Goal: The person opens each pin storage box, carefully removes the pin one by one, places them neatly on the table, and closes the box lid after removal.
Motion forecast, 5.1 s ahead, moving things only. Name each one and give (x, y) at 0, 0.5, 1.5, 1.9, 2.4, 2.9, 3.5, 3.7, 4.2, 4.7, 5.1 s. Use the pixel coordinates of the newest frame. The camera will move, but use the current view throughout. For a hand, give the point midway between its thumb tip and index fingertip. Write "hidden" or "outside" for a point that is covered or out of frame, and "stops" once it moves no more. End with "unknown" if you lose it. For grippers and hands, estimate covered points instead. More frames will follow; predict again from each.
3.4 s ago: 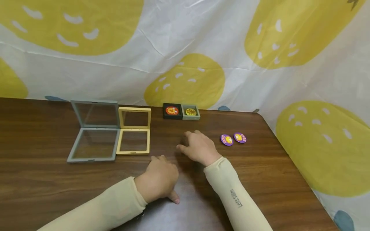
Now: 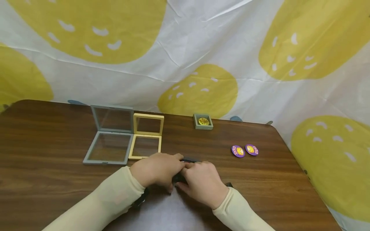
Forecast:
small black pin display box: (185, 169) (182, 171) (179, 177) (180, 177) (178, 176) (180, 175) (182, 172) (183, 172) (184, 170) (184, 167) (185, 167)
round red pin badge: hidden (182, 172) (179, 176) (179, 176) (177, 175) (177, 174) (177, 177) (177, 178) hidden hidden hidden
left hand: (176, 175) (169, 172) (172, 172) (172, 173) (170, 170) (168, 172) (172, 173) (173, 176) (179, 172) (181, 165) (182, 161)
right hand: (178, 174) (178, 165) (178, 167) (177, 169) (177, 169) (179, 167) (180, 161) stops

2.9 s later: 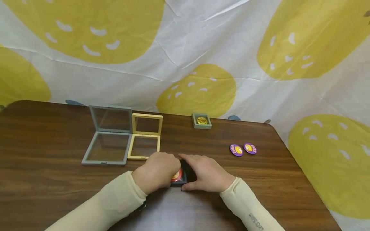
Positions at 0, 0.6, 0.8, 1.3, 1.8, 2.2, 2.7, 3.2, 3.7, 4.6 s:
small black pin display box: (179, 175) (181, 171) (182, 171) (183, 169) (183, 166) (184, 166) (188, 170) (187, 172) (188, 176) (188, 175)
left hand: (167, 172) (171, 172) (172, 175) (178, 171) (180, 165) (181, 161) (187, 169) (184, 173) stops
right hand: (178, 166) (179, 161) (179, 160) (180, 159) (180, 160) (181, 160) (187, 154) (183, 161) stops

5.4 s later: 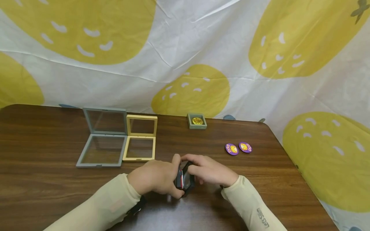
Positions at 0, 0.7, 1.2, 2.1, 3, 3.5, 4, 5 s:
small black pin display box: (185, 178) (187, 179) (190, 183) (189, 185) (185, 185) stops
round red pin badge: (181, 180) (181, 180) (183, 181) (183, 181) (185, 179) (191, 183) (190, 180) (190, 183)
right hand: (181, 162) (188, 159) (191, 167) (192, 175) (181, 177) (185, 178) (185, 178) (183, 180)

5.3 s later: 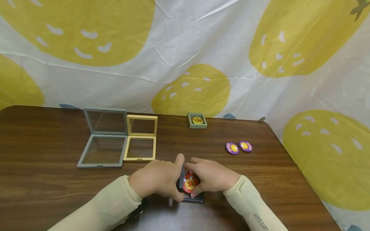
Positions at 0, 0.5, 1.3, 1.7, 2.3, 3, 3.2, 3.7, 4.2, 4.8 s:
round red pin badge: (191, 184) (192, 182) (207, 164) (210, 164) (225, 154) (248, 152) (251, 153) (254, 154) (252, 156) (252, 159)
right hand: (184, 181) (185, 180) (201, 164) (204, 163) (218, 155) (238, 152) (240, 152) (243, 154) (243, 156) (243, 157)

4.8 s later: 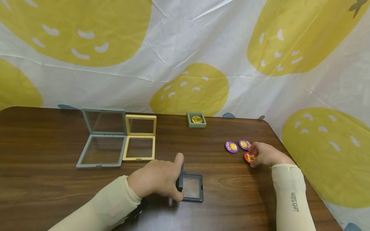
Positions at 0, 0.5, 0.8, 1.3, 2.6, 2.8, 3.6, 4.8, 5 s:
small black pin display box: (187, 185) (187, 185) (188, 185) (188, 185) (184, 183) (184, 184) (183, 172) stops
left hand: (178, 178) (178, 178) (178, 178) (178, 178) (177, 178) (177, 178) (169, 183) (167, 187) (166, 184)
right hand: (243, 156) (243, 156) (243, 157) (244, 154) (183, 184) (183, 184) (183, 174) stops

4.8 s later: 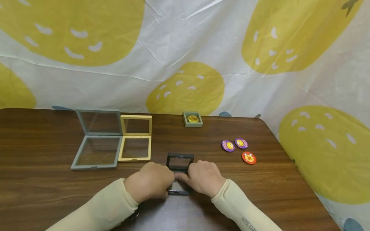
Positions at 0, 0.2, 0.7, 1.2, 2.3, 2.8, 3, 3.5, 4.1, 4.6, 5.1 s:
small black pin display box: (179, 171) (178, 170) (177, 168) (170, 160) (167, 143) (165, 141) (164, 140) stops
left hand: (163, 187) (163, 184) (169, 188) (169, 183) (168, 161) (166, 157) (166, 156) (165, 155) (176, 162) (187, 189) (180, 190)
right hand: (183, 175) (182, 174) (181, 173) (182, 174) (181, 176) (180, 177) (180, 177) (180, 177) (181, 175) (188, 172) (189, 169)

